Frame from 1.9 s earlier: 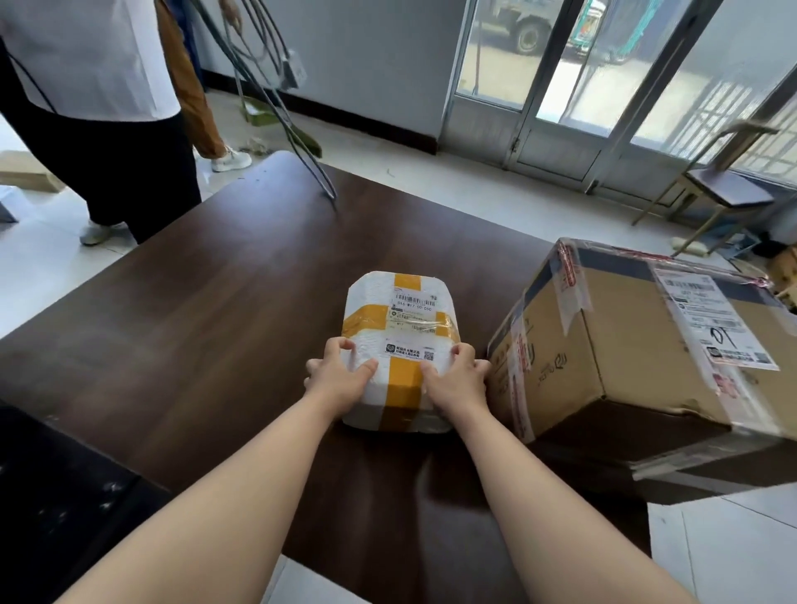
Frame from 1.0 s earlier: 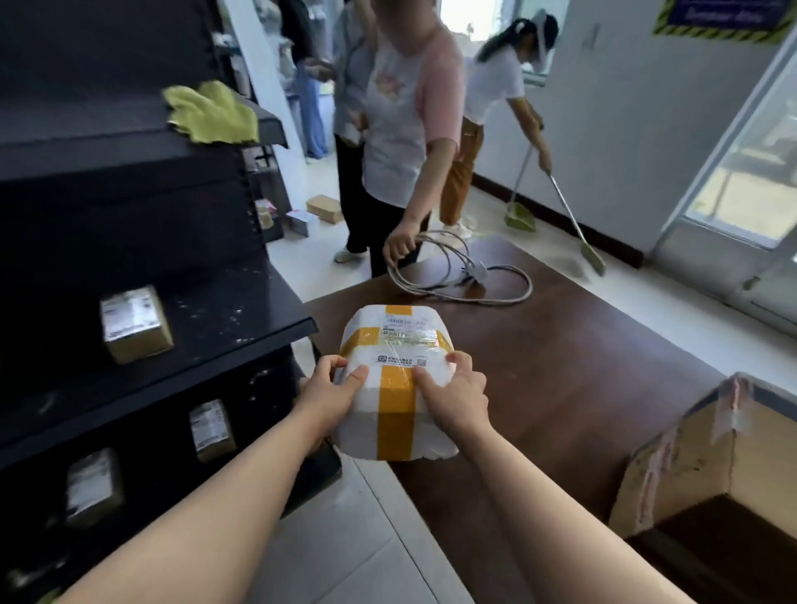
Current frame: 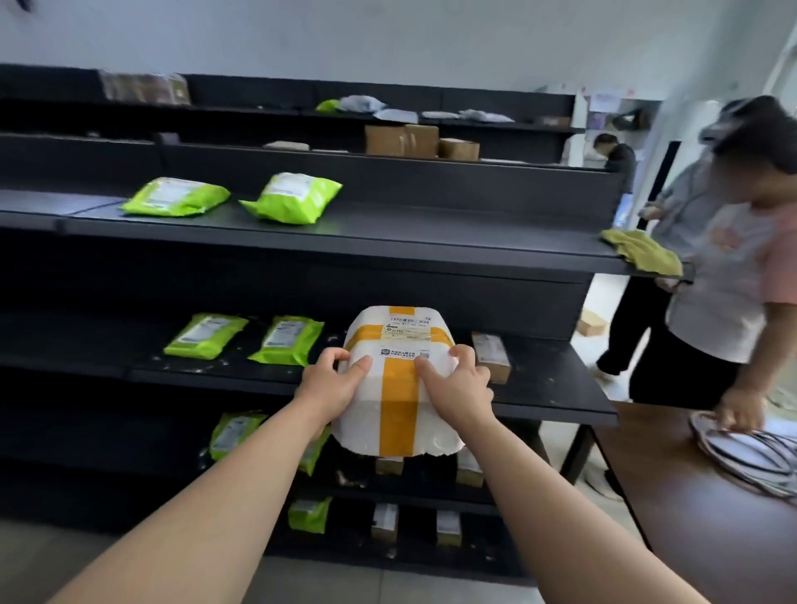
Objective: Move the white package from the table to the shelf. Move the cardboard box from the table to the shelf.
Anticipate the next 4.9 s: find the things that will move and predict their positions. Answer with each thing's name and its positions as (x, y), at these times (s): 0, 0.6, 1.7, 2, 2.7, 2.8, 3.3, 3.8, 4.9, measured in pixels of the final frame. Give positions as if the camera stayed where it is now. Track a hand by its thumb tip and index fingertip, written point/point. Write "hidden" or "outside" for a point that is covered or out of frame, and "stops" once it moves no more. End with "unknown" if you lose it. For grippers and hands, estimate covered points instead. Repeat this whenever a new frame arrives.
white foam package with orange tape: (398, 380) (289, 307) (401, 205) (404, 209) (409, 203) (411, 202) (404, 201) stops
left hand: (367, 352)/(351, 354) (227, 271)/(218, 279) (377, 161)/(365, 168) (384, 163)/(372, 168) (385, 161)/(373, 166) (384, 159)/(371, 161) (448, 168)/(454, 168) (545, 266)/(552, 269) outside
right hand: (420, 353)/(450, 349) (299, 268)/(339, 265) (424, 161)/(448, 167) (429, 165)/(450, 172) (427, 159)/(452, 169) (432, 158)/(457, 167) (486, 186)/(506, 191) (595, 281)/(599, 282) outside

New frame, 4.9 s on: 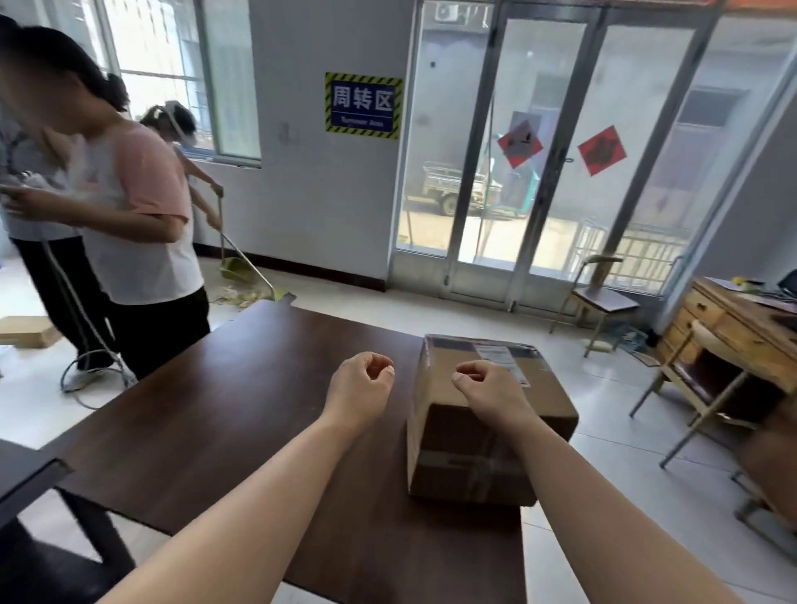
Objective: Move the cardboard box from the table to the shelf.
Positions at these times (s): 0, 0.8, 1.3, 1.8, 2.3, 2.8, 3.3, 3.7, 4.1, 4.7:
large taped cardboard box: (483, 417) (491, 406) (491, 404) (469, 419) (376, 420) (197, 439) (42, 461) outside outside hidden
left hand: (387, 365)/(391, 366) (459, 392)/(431, 377) (467, 401)/(421, 385) (443, 388)/(389, 380) (335, 364)/(285, 372) (129, 349)/(58, 363) outside outside unknown
right hand: (451, 373)/(452, 370) (545, 407)/(563, 399) (529, 406)/(548, 394) (504, 393)/(527, 385) (407, 353)/(431, 344) (239, 334)/(283, 314) (70, 308)/(138, 275) outside/(34, 246) outside outside

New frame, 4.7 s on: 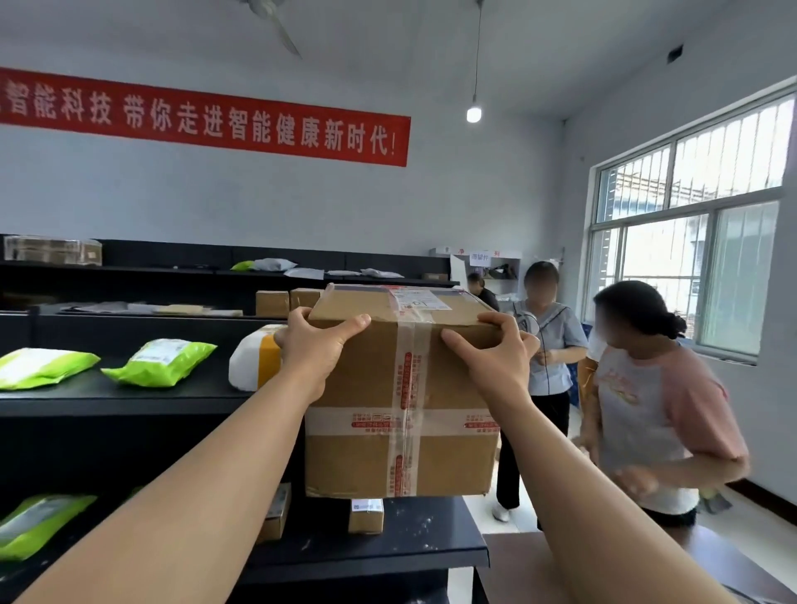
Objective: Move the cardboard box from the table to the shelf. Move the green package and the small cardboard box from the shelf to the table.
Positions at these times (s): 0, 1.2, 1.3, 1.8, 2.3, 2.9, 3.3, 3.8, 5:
large taped cardboard box: (401, 392) (408, 360) (410, 359) (406, 351) (400, 344) (403, 339) (403, 334) stops
left hand: (366, 311)/(312, 304) (363, 322)/(318, 281) (361, 327)/(317, 288) (358, 351)/(318, 312) (365, 352)/(330, 317) (378, 358)/(343, 326) (372, 359)/(345, 331) (366, 395)/(359, 389) (60, 528)/(58, 530)
right hand: (442, 331)/(477, 316) (419, 318)/(463, 277) (420, 323)/(460, 283) (427, 365)/(444, 316) (435, 363)/(449, 319) (442, 362)/(456, 321) (445, 370)/(452, 332) (417, 405)/(412, 404) (164, 503)/(160, 511)

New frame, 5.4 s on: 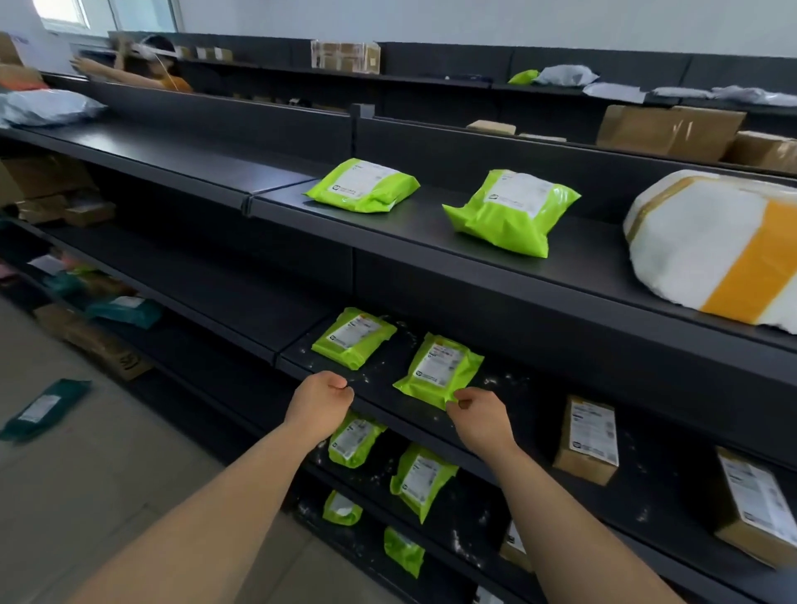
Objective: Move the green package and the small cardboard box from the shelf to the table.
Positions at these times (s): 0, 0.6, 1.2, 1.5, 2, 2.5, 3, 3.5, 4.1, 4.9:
green mailer package with white label: (354, 338) (354, 336) (359, 342) (361, 345) (362, 342) (370, 341) (432, 357) (584, 477) outside outside
green mailer package with white label: (440, 370) (436, 364) (440, 367) (442, 371) (433, 367) (429, 370) (494, 407) outside outside hidden
left hand: (348, 387)/(345, 380) (340, 347)/(333, 343) (353, 339)/(336, 322) (351, 345)/(328, 324) (347, 342)/(334, 328) (352, 335)/(359, 319) (411, 350)/(420, 332) (561, 472)/(575, 444) outside outside
right hand: (448, 400)/(455, 390) (421, 361)/(443, 349) (411, 360)/(449, 355) (410, 365)/(441, 356) (406, 370)/(448, 362) (421, 369)/(446, 348) (487, 406)/(518, 392) outside unknown

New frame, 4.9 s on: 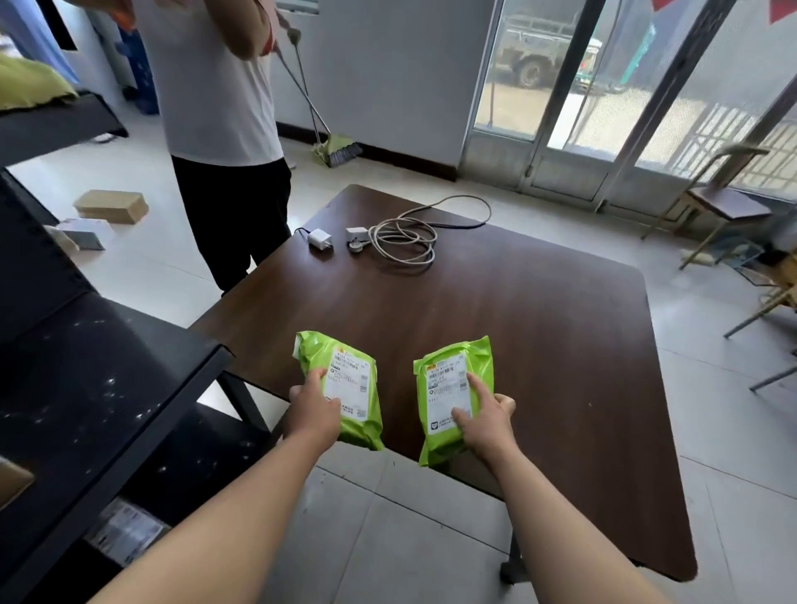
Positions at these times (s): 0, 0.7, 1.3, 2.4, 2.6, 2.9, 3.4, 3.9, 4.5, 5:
green mailer package with white label: (342, 386) (348, 364) (340, 363) stops
green mailer package with white label: (453, 397) (422, 353) (430, 352) stops
small cardboard box with white label: outside outside outside outside outside outside outside outside outside (225, 417)
small cardboard box with white label: (12, 481) (12, 481) (12, 481) (12, 481) (12, 481) outside outside outside (149, 413) (365, 353)
left hand: (331, 396)/(322, 367) (333, 380)/(323, 353) (322, 376)/(309, 368) outside outside outside outside outside outside (272, 449)/(200, 421)
right hand: (460, 408)/(470, 370) (433, 366)/(431, 334) (382, 357)/(376, 338) outside outside outside outside outside (120, 482)/(132, 410) (356, 399)/(368, 344)

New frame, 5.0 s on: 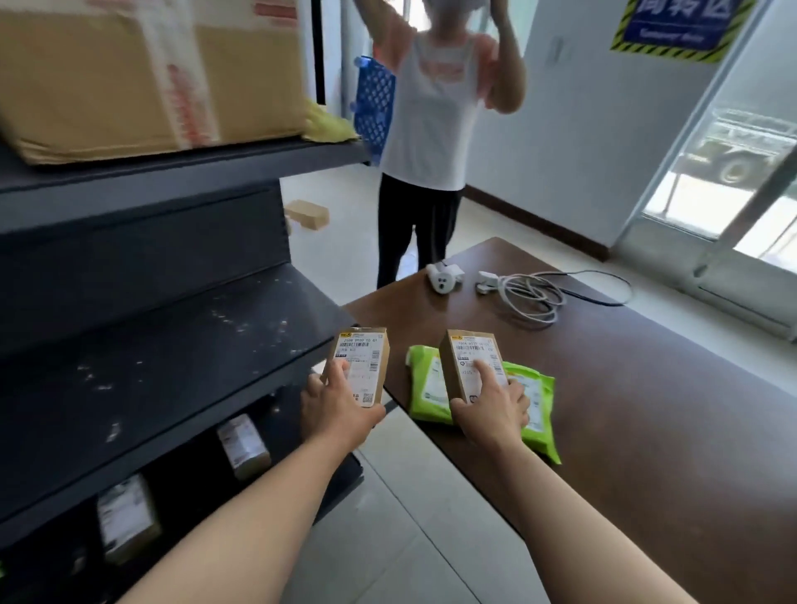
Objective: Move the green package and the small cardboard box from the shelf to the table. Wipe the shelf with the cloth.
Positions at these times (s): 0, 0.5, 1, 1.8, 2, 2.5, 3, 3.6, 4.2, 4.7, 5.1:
small cardboard box with white label: (359, 367) (563, 406) (617, 439) (623, 449) (619, 437) (619, 437) (619, 437) hidden hidden hidden hidden
small cardboard box with white label: (473, 369) (657, 430) (703, 475) (705, 473) (713, 487) (713, 487) hidden hidden hidden hidden hidden
yellow-green cloth: (326, 125) (326, 125) (326, 125) (326, 125) (326, 125) (326, 125) (326, 125) (326, 125) (326, 118) (383, 144) (437, 283)
left hand: (381, 406)/(342, 364) (579, 452)/(535, 400) (632, 481)/(591, 430) (607, 451)/(589, 437) (592, 421)/(585, 416) (475, 369)/(477, 371) (330, 318)/(337, 318) (269, 190)/(262, 157) (260, 184)/(232, 142) (294, 181)/(265, 140) (371, 260)/(357, 234)
right hand: (455, 400)/(478, 360) (634, 456)/(660, 423) (680, 499)/(702, 471) (670, 474)/(670, 454) (646, 442)/(638, 427) (526, 370)/(514, 361) (400, 316)/(384, 311) (361, 165)/(358, 147) (369, 134)/(349, 138) (420, 149)/(407, 152) (439, 237)/(439, 234)

